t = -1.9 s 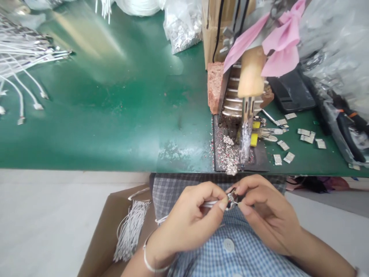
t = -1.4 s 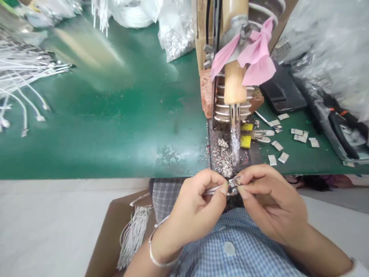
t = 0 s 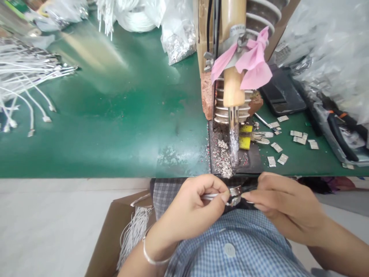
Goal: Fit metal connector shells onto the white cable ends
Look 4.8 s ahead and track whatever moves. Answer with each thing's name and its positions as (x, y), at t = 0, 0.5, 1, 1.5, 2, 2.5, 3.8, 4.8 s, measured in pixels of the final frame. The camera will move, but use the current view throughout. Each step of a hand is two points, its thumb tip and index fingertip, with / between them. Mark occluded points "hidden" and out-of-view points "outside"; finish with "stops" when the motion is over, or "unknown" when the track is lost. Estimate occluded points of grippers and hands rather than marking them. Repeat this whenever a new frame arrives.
small bunch of white cables with metal connectors: (212, 197) (213, 185) (215, 179) (215, 180) (215, 180) (214, 182) (218, 202) (176, 217)
left hand: (223, 201)/(225, 204) (226, 184)/(225, 191) (228, 177)/(226, 184) (229, 176)/(227, 183) (229, 177)/(227, 185) (228, 181)/(226, 187) (231, 202)/(231, 203) (184, 213)/(189, 218)
right hand: (263, 201)/(245, 201) (249, 189)/(248, 195) (249, 182)/(250, 191) (250, 182)/(252, 189) (246, 181)/(252, 189) (246, 185)/(251, 192) (252, 194)/(259, 205) (242, 216)/(246, 225)

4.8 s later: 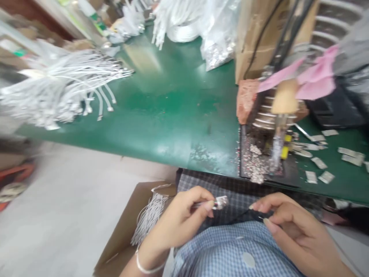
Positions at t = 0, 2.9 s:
right hand: (267, 220)/(272, 230) (234, 234)/(234, 239)

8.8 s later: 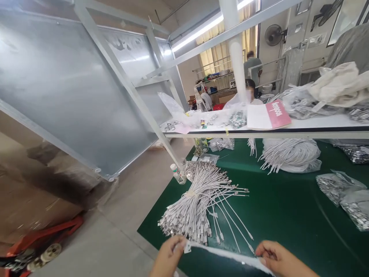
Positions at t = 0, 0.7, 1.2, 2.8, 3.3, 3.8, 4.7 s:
large bundle of white cables: (199, 196) (199, 196) (194, 193) hidden (291, 256) (298, 253) (298, 246)
cream binding strip: hidden hidden hidden hidden (274, 254) (280, 256) (278, 247)
left hand: (186, 239)/(185, 246) (188, 204)/(183, 192) (195, 192)/(193, 190) unknown
right hand: (247, 245)/(250, 250) (226, 233)/(227, 218) outside/(286, 266) unknown

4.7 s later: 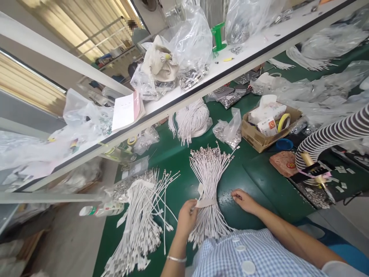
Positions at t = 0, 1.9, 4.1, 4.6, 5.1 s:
cream binding strip: (205, 203) (146, 210) stops

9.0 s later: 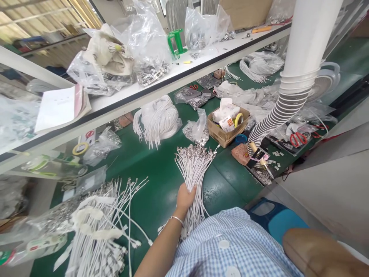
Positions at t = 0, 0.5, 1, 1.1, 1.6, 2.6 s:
left hand: (193, 186)/(190, 183) (194, 186)/(190, 184) (194, 187)/(190, 184) (194, 187)/(191, 185) (184, 184)/(184, 183) unknown

